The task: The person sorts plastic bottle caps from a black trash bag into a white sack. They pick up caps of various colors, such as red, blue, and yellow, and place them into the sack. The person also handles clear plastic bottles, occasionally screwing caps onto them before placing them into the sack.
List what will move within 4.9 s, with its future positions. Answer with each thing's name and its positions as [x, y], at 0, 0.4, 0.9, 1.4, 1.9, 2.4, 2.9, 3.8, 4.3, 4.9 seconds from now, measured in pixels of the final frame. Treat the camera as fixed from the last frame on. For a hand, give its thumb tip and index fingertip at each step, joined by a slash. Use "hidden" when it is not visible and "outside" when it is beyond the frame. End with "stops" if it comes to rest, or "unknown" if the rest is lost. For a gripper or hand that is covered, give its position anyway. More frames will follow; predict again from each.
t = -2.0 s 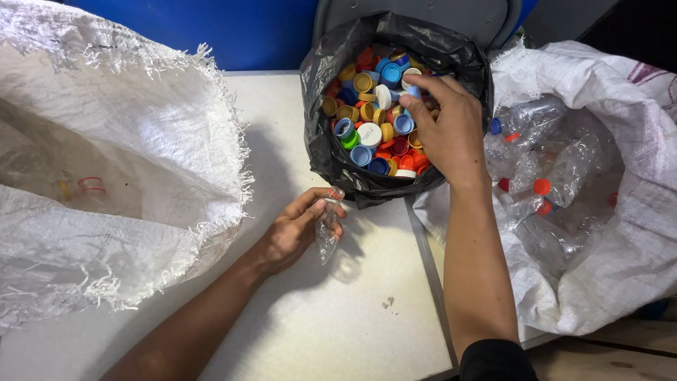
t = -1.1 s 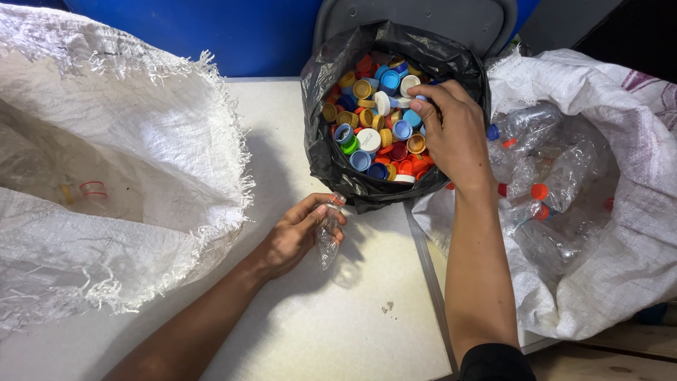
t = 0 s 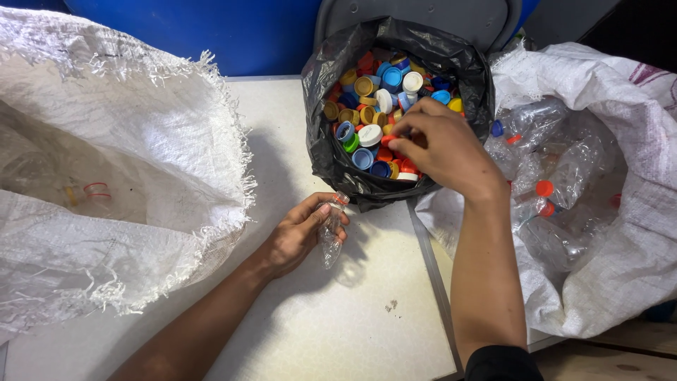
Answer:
small crumpled clear bottle: [332, 233] [317, 229] [327, 229] [331, 226] [334, 227] [337, 229] [328, 218] [328, 223] [322, 219] [327, 223]
red bottle cap: [388, 141] [365, 187] [345, 209] [349, 214] [350, 217] [351, 220] [354, 208] [353, 212] [350, 210] [353, 217]
left hand: [324, 205]/[344, 203] [315, 202]/[333, 204] [336, 215]/[342, 215] [337, 216]/[343, 217] [338, 217]/[345, 220] [341, 218]/[345, 224] [350, 232]/[339, 192] [349, 230]/[341, 205] [338, 220]/[336, 202] [343, 227]/[339, 206]
right hand: [390, 145]/[396, 133] [363, 205]/[358, 180] [352, 219]/[346, 207] [350, 228]/[346, 205] [350, 232]/[346, 207] [350, 234]/[350, 211] [352, 219]/[357, 198] [351, 220]/[354, 210] [350, 218]/[346, 199] [349, 223]/[356, 211]

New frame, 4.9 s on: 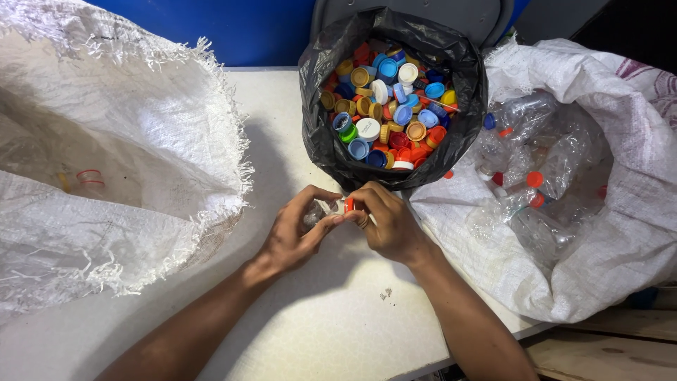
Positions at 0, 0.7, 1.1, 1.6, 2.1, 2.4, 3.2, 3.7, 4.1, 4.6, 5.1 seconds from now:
small crumpled clear bottle: [323, 213] [332, 220] [340, 222] [568, 156] [512, 117] stops
red bottle cap: [349, 206] [349, 215] [363, 218] [563, 168] [513, 124] stops
left hand: [339, 217]/[335, 196] [341, 224]/[338, 207] [353, 237]/[316, 168] [326, 204]/[309, 170] [326, 204]/[315, 175] [325, 202]/[320, 180] [325, 207]/[325, 195] [325, 204]/[330, 199] [324, 198]/[325, 194] [320, 200]/[320, 196] [325, 202]/[325, 200]
right hand: [344, 212]/[352, 200] [353, 200]/[351, 227] [367, 205]/[362, 218] [560, 172]/[555, 166] [544, 161]/[585, 145] [526, 159]/[553, 136] [255, 193]/[246, 178] outside [44, 180]/outside [54, 189]/[24, 173] [44, 188]/[38, 179]

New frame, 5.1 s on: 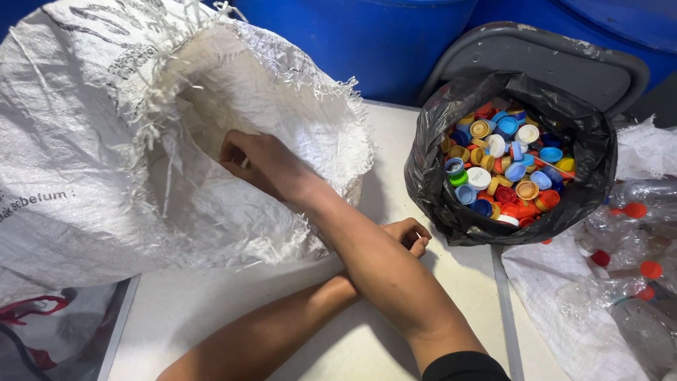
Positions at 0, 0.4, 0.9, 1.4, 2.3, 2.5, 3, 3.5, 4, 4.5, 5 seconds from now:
round clear plastic bottle: hidden hidden hidden hidden [246, 139] [289, 125] [420, 244] [431, 271] [431, 270] [434, 263] [433, 258]
red bottle cap: hidden hidden hidden hidden hidden hidden hidden [563, 206] [563, 206] [579, 178] [464, 201]
left hand: [428, 238]/[426, 237] [428, 242]/[426, 239] [428, 242]/[426, 239] [427, 244]/[425, 241] [431, 250]/[429, 246] [435, 258]/[434, 246] [401, 216]/[411, 211] [436, 241]/[435, 236] [436, 241]/[437, 239] [436, 241]/[434, 232] [430, 233]/[431, 223]
right hand: [227, 168]/[225, 161] [230, 168]/[216, 160] [243, 171]/[231, 156] [242, 177]/[240, 165] [247, 153]/[253, 124] [291, 132]/[300, 110] [448, 216]/[451, 213] [453, 253]/[453, 223] [575, 201]/[579, 184] [570, 184]/[577, 175] [465, 207]/[463, 193]

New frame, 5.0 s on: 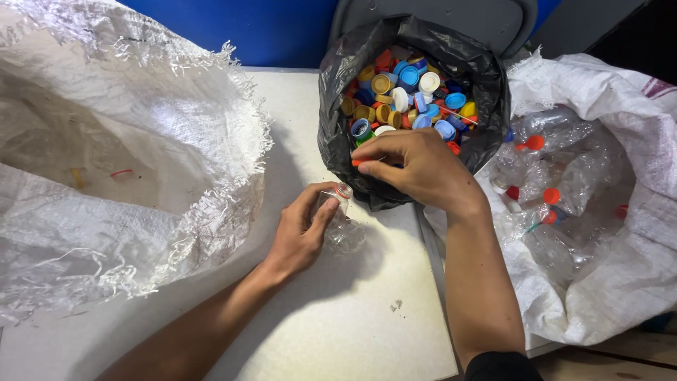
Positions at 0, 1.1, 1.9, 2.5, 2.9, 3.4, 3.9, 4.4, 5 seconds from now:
round clear plastic bottle: [344, 225] [343, 230] [343, 231] [342, 229] [342, 231] [342, 231] [340, 235] [341, 238] [516, 175]
red bottle cap: [359, 162] [346, 193] [344, 194] [343, 190] [347, 196] [339, 189] hidden hidden [557, 179]
left hand: [335, 201]/[338, 189] [335, 205]/[340, 191] [335, 204]/[342, 194] [335, 203]/[338, 190] [333, 204]/[341, 191] [331, 203]/[339, 191] [328, 202]/[339, 195] [326, 204]/[333, 192] [318, 200]/[330, 192]
right hand: [361, 167]/[358, 152] [350, 205]/[333, 183] [345, 207]/[333, 186] [344, 201]/[342, 185] [358, 201]/[333, 189] [334, 200]/[342, 189] [328, 194]/[323, 185] [322, 178]/[330, 176] [531, 203]/[535, 171]

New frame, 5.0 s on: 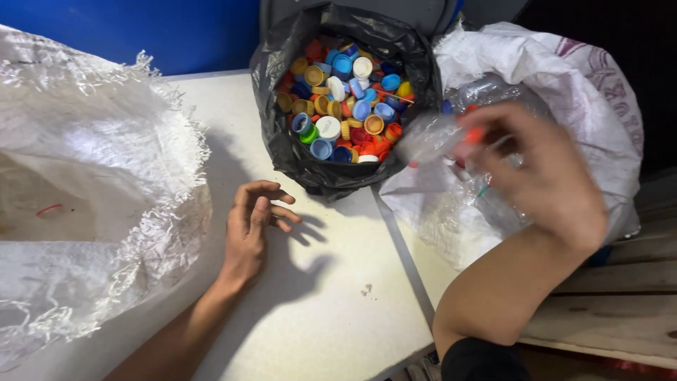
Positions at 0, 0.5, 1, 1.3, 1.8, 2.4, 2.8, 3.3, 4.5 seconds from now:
round clear plastic bottle: [434, 138] [468, 77] [450, 78] stops
red bottle cap: [474, 134] [482, 95] hidden hidden hidden hidden hidden hidden hidden
clear bottle with red neck ring: hidden hidden hidden hidden hidden hidden outside [254, 160] [293, 236]
left hand: [263, 197]/[277, 187] [265, 197]/[276, 186] [270, 195]/[280, 185] [279, 194]/[284, 188] [288, 205]/[293, 197] [292, 195]/[288, 199] [292, 208]/[285, 200] [254, 207]/[264, 187] [285, 206]/[300, 200]
right hand: [457, 161]/[456, 131] [471, 104]/[482, 90] [460, 105]/[465, 90] [441, 109]/[445, 88] [230, 208]/[225, 180] outside outside [305, 179]/[294, 182] [352, 89]/[349, 62]

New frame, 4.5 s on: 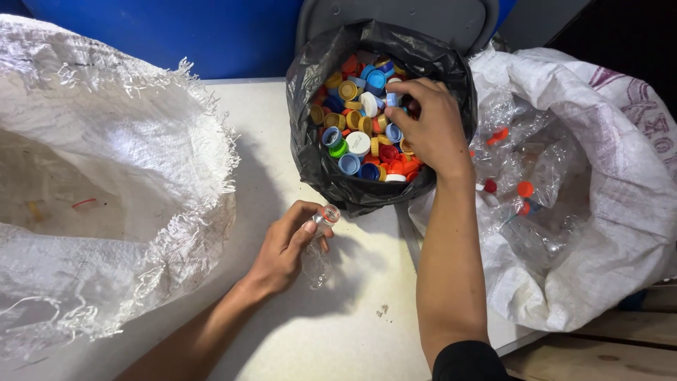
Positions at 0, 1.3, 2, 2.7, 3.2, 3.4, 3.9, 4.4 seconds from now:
clear bottle with red neck ring: [317, 252] [318, 250] [318, 251] [306, 235] stops
red bottle cap: hidden hidden hidden [344, 136] [311, 184] [314, 180] [310, 183] [306, 193]
left hand: [314, 221]/[327, 216] [315, 221]/[326, 216] [315, 220]/[327, 215] [290, 206]/[311, 199] stops
right hand: [390, 112]/[390, 86] [407, 103]/[403, 89] [347, 121]/[346, 104] [348, 127]/[342, 113] [314, 196]/[303, 183] [311, 198]/[302, 177] [308, 198]/[295, 180] [307, 202]/[290, 187]

